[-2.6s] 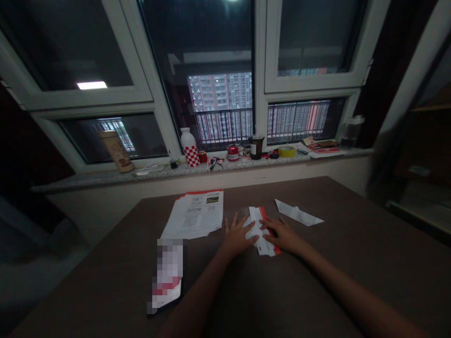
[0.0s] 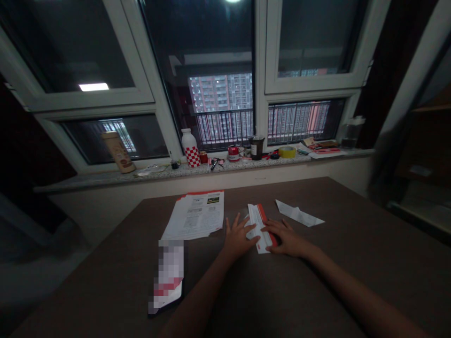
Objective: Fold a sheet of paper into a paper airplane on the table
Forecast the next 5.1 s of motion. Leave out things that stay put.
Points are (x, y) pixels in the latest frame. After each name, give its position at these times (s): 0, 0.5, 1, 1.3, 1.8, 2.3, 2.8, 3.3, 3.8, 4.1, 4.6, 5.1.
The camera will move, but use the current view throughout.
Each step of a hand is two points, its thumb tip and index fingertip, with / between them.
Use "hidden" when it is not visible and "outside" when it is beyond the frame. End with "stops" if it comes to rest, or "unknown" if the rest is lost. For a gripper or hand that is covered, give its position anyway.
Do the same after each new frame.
folded white paper with red stripe: (259, 229) (259, 230) (261, 240) (263, 244) (264, 245) (264, 245) (264, 245) (262, 246) (264, 253) stops
right hand: (268, 251)/(262, 231) (269, 253)/(261, 233) (265, 241)/(260, 237) (268, 240)/(262, 238) (268, 238)/(262, 236) (268, 238)/(262, 236) (267, 235)/(261, 233) (266, 234)/(259, 232) (266, 234)/(262, 234) (266, 230)/(261, 230) (265, 227)/(258, 223) (266, 228)/(261, 226)

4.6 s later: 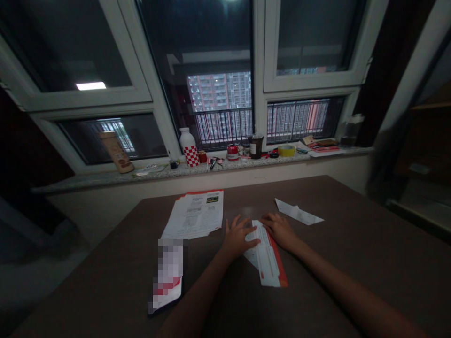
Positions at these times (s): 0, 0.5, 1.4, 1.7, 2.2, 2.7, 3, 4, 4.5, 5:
folded white paper with red stripe: (264, 252) (264, 252) (264, 252) (264, 250) (263, 242) (262, 242) (262, 242) (258, 232) stops
right hand: (264, 226)/(257, 222) (265, 227)/(260, 225) (267, 241)/(262, 230) (266, 239)/(261, 230) (264, 233)/(260, 230) (265, 241)/(260, 230) (267, 247)/(260, 232) (267, 242)/(261, 229) (274, 256)/(261, 231) (269, 248)/(262, 232)

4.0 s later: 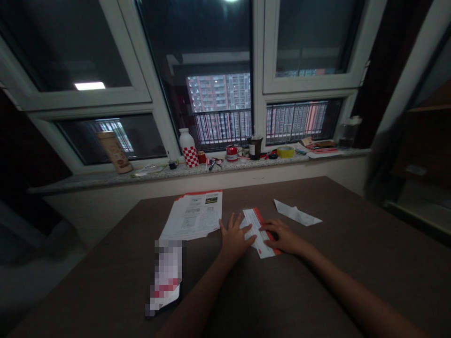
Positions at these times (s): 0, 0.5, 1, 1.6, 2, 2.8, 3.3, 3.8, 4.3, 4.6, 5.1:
folded white paper with red stripe: (257, 233) (257, 233) (258, 233) (260, 238) (261, 240) (263, 249) (261, 253) (262, 260) stops
right hand: (266, 243)/(260, 230) (273, 257)/(260, 232) (269, 249)/(261, 233) (264, 233)/(260, 232) stops

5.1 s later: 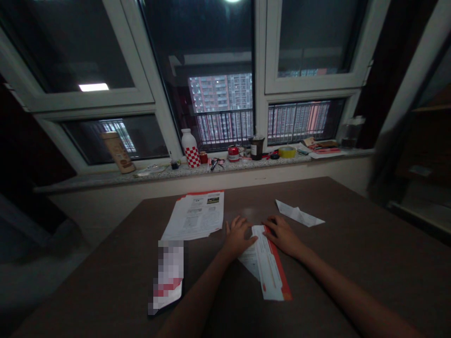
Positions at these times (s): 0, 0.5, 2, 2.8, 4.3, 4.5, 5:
folded white paper with red stripe: (265, 261) (263, 262) (267, 241) (273, 217) (261, 226) (260, 228) (258, 235)
left hand: (256, 239)/(254, 227) (257, 240)/(253, 232) (251, 225)/(250, 227) (247, 221)/(248, 217) (253, 233)/(254, 231) (250, 231)/(251, 232) (258, 236)/(259, 227)
right hand: (265, 233)/(262, 223) (267, 233)/(268, 228) (268, 236)/(266, 232) (282, 218)/(276, 213) (271, 232)/(266, 227) (270, 232)/(266, 228) (272, 234)/(261, 233)

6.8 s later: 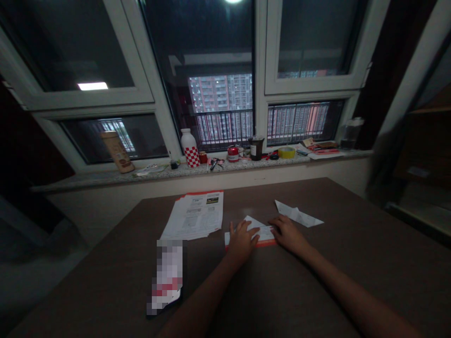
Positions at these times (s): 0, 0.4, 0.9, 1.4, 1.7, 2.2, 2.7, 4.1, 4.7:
folded white paper with red stripe: (254, 233) (252, 230) (252, 230) (252, 229) (253, 228) (257, 226) stops
left hand: (258, 237)/(260, 230) (255, 233)/(257, 229) (256, 234)/(258, 229) (262, 240)/(258, 227) (260, 238)/(257, 228) (261, 240)/(262, 232) (265, 250)/(263, 231) (264, 249)/(263, 233) (268, 245)/(263, 233)
right hand: (273, 229)/(268, 223) (273, 230)/(268, 224) (273, 231)/(268, 227) (273, 236)/(267, 230) (275, 236)/(265, 233) (269, 239)/(269, 239) stops

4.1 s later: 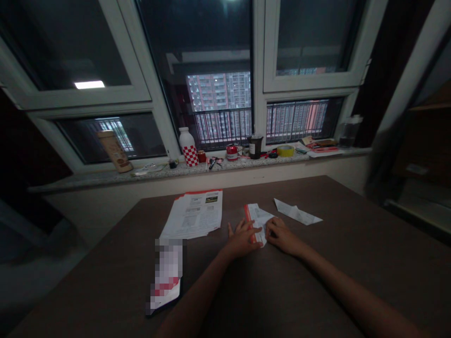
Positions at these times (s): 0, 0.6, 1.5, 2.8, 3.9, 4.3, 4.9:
left hand: (263, 248)/(262, 231) (267, 244)/(262, 231) (264, 246)/(260, 230) (267, 241)/(260, 230) (267, 239)/(259, 229) (264, 245)/(259, 229) (262, 247)/(258, 229)

